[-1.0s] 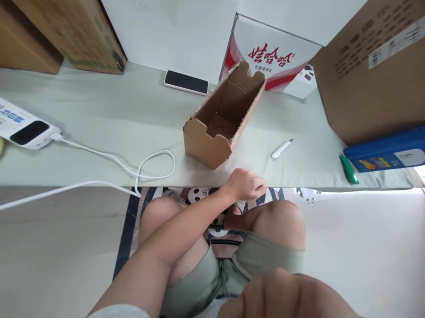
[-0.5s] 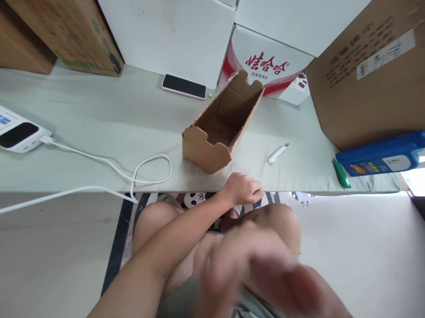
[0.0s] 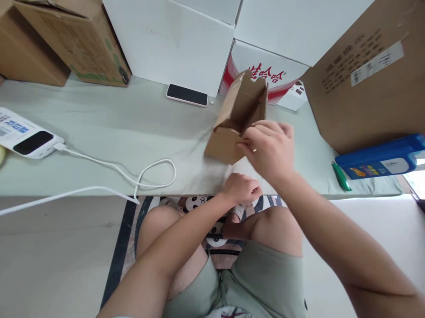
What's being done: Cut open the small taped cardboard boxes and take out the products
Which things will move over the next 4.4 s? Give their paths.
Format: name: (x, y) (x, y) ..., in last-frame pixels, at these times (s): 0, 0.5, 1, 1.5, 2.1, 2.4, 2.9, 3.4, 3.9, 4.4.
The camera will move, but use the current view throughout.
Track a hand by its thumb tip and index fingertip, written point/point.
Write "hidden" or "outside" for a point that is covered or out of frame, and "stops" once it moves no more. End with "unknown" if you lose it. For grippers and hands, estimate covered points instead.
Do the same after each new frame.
small open cardboard box with tabbed flaps: (237, 117) (307, 120) (310, 106) (310, 103) stops
taped cardboard box with green print: (83, 42) (83, 42) (83, 42) (83, 42) (83, 42) (83, 42) (85, 36) (91, 58) (169, 114) (215, 119)
left hand: (257, 187)/(253, 190) (253, 179)/(244, 188) (245, 157)/(235, 164) (243, 158)/(233, 164) (212, 146)/(200, 158) (196, 146)/(183, 156) (191, 142)/(177, 152) (172, 130)/(165, 149) (104, 115)/(85, 108) (189, 124)/(175, 117)
right hand: (241, 142)/(242, 147) (324, 136)/(322, 139) (324, 109)/(331, 112) unknown

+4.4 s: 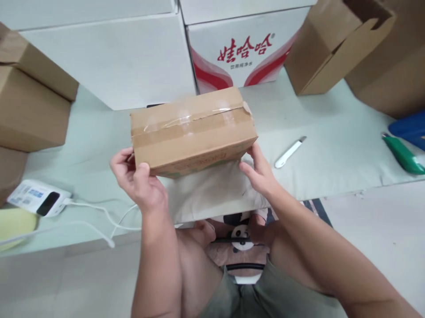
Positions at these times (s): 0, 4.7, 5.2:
taped cardboard box with green print: (193, 133) (253, 179) (257, 177)
left hand: (146, 165)/(131, 159) (193, 232)/(202, 181) (207, 217)/(205, 179)

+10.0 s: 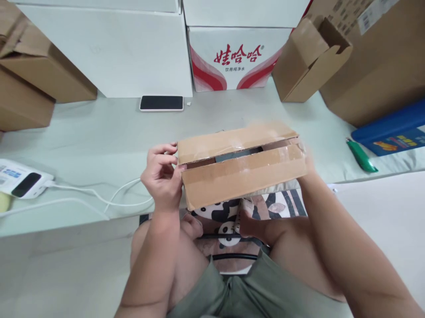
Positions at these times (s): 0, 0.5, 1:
taped cardboard box with green print: (240, 165) (245, 178) (244, 188)
white and light blue product box: (236, 156) (242, 177) (240, 183)
left hand: (187, 161)/(180, 167) (175, 189)/(200, 174) (159, 191)/(212, 186)

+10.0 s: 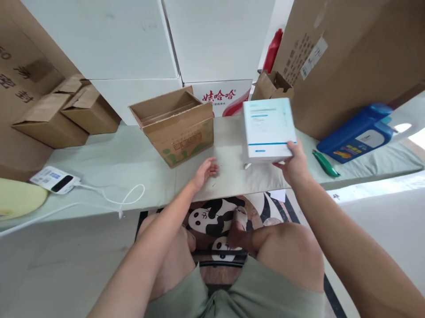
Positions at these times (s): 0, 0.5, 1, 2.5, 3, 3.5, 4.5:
taped cardboard box with green print: (178, 126) (178, 126) (178, 126) hidden (229, 118) (214, 101) (214, 101)
white and light blue product box: (269, 130) (281, 120) (265, 113) hidden hidden hidden hidden
left hand: (211, 159)/(217, 159) (224, 180)/(222, 181) (235, 188)/(230, 187) (218, 174)/(216, 180) (218, 176)/(216, 183) (219, 176)/(216, 182) (164, 160)/(164, 166)
right hand: (286, 142)/(284, 137) (297, 120)/(297, 125) (278, 111)/(279, 117) unknown

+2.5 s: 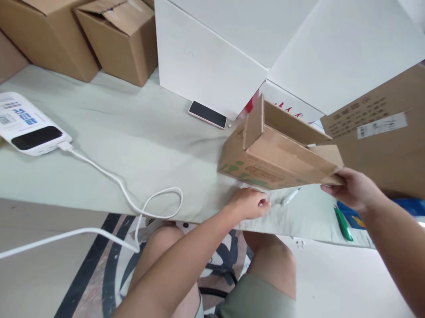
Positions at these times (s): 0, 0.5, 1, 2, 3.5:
taped cardboard box with green print: hidden (350, 166) (336, 135) stops
small plain taped cardboard box: (123, 40) (123, 40) (123, 40) (123, 40) (248, 175)
left hand: (267, 204)/(261, 209) (264, 205)/(258, 211) (264, 204)/(258, 209) (220, 166)/(217, 172) (237, 157)/(237, 140)

